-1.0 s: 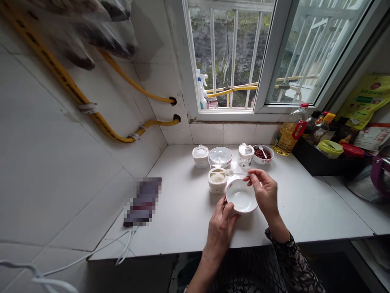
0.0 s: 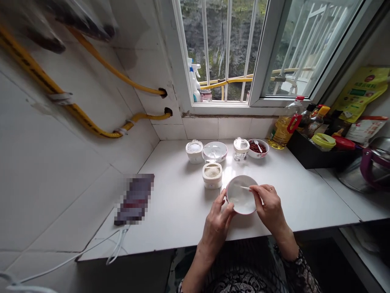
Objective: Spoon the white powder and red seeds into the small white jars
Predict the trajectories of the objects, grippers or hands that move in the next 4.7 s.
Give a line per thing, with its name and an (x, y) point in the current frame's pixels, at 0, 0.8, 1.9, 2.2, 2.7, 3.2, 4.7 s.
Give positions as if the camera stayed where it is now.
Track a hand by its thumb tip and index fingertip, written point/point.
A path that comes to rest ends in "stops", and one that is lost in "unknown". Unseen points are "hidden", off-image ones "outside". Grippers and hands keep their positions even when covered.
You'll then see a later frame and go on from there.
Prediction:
white bowl with pink pattern: (242, 195) (245, 196) (243, 194) (240, 192) (237, 190) (233, 191) (241, 194)
small white plastic spoon: (244, 188) (250, 198) (245, 198) (246, 195) (236, 173) (221, 168) (237, 198)
right hand: (254, 192)/(248, 189) (264, 201)/(256, 201) (259, 196)/(256, 197) (259, 193)/(257, 194) (247, 170)/(247, 170) (233, 173)/(223, 171) (251, 197)/(241, 200)

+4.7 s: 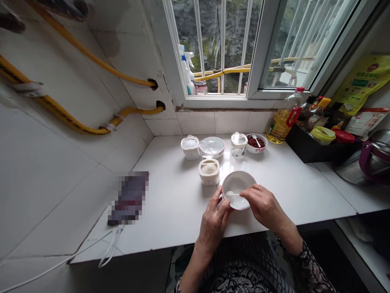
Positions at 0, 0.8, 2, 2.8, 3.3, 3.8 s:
white bowl with pink pattern: (239, 190) (242, 191) (242, 192) (236, 187) (231, 188) (231, 188)
small white plastic spoon: (235, 195) (241, 202) (244, 192) (242, 176) (217, 165) (215, 166)
right hand: (249, 194)/(239, 196) (255, 203)/(244, 204) (259, 192)/(255, 192) (256, 177)/(252, 176) (229, 171)/(219, 167) (232, 173)/(222, 169)

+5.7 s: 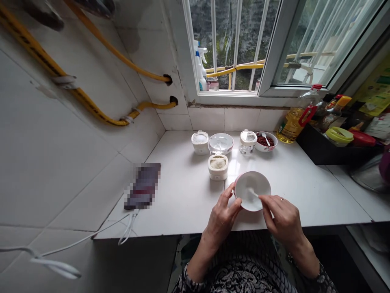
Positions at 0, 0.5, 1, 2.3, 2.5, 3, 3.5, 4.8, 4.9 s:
white bowl with pink pattern: (252, 190) (252, 190) (254, 193) (249, 188) (247, 186) (241, 189) (245, 187) (252, 192) (253, 192)
small white plastic spoon: (255, 194) (251, 198) (261, 200) (255, 189) (252, 180) (226, 161) (240, 165) (263, 191) (263, 198)
right hand: (266, 201)/(255, 195) (264, 204)/(254, 201) (274, 197)/(266, 198) (269, 190)/(265, 189) (268, 181)/(263, 180) (237, 167)/(227, 162) (256, 171)/(251, 168) (274, 200)/(263, 196) (277, 204)/(266, 199)

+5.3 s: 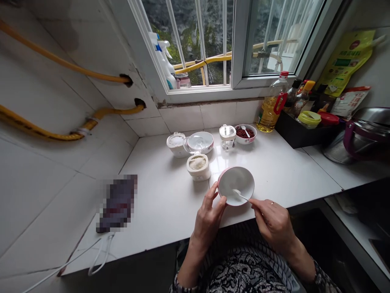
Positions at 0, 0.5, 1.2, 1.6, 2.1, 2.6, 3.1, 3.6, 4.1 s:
white bowl with pink pattern: (236, 186) (235, 186) (236, 186) (237, 187) (238, 187) (238, 188) (235, 185) (229, 182) (222, 185)
small white plastic spoon: (241, 196) (234, 202) (235, 190) (240, 194) (246, 194) (235, 201) (238, 192) (213, 159) hidden
left hand: (223, 201)/(227, 200) (224, 202)/(227, 199) (223, 202)/(227, 200) (222, 202)/(227, 201) (221, 202)/(229, 201) (222, 203)/(229, 201) (223, 200)/(225, 197) (221, 197)/(222, 193) (223, 197)/(222, 193)
right hand: (255, 207)/(245, 202) (250, 211)/(241, 207) (249, 199)/(235, 193) (257, 203)/(240, 198) (261, 200)/(250, 198) (245, 206)/(240, 204) (250, 200)/(245, 195) (225, 164)/(220, 162) (218, 171)/(205, 168)

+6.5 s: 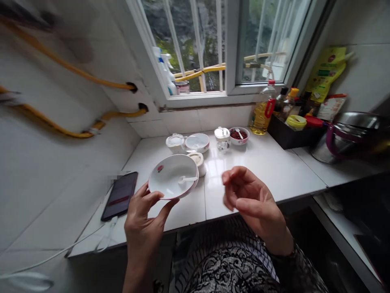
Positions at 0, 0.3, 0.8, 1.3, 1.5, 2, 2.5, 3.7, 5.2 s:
white bowl with pink pattern: (174, 177) (141, 171) (150, 162) (148, 163) (147, 162) (151, 165) (153, 166) (153, 162) (149, 163)
small white plastic spoon: (188, 179) (155, 172) (160, 163) (157, 164) (157, 163) (161, 165) (162, 167) (160, 164) (159, 164)
bowl of red seeds: (239, 135) (239, 135) (239, 135) (239, 135) (239, 135) (239, 135) (239, 135) (240, 170) (230, 180)
left hand: (171, 197)/(163, 195) (142, 186)/(135, 187) (150, 174)/(145, 173) (148, 174)/(143, 175) (147, 174)/(142, 175) (151, 175)/(147, 177) (151, 175)/(147, 178) (156, 172)/(147, 165) (184, 176)/(174, 164)
right hand: (232, 199)/(225, 181) (234, 188)/(238, 180) (223, 170)/(225, 171) (195, 153)/(192, 144) (198, 164)/(192, 151) (200, 170)/(198, 149) (231, 151)/(232, 146) (252, 172)/(244, 169) (222, 147)/(216, 135)

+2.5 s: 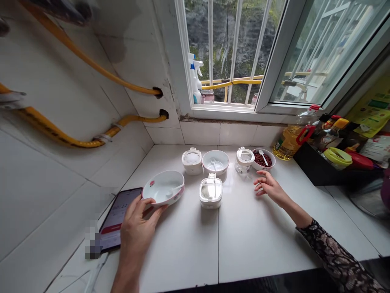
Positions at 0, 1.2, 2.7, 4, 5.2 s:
bowl of red seeds: (263, 160) (269, 213) (258, 230) stops
small white patterned jar: (244, 160) (244, 160) (244, 164) (248, 186) (248, 186)
shallow white bowl with spoon: (215, 162) (215, 162) (215, 162) (219, 162) (263, 168)
left hand: (161, 202)/(156, 203) (170, 206)/(160, 194) (200, 212)/(191, 196) stops
right hand: (256, 182)/(256, 174) (286, 222)/(271, 211) (245, 173)/(238, 158) (228, 164)/(226, 164) (221, 157)/(223, 142)

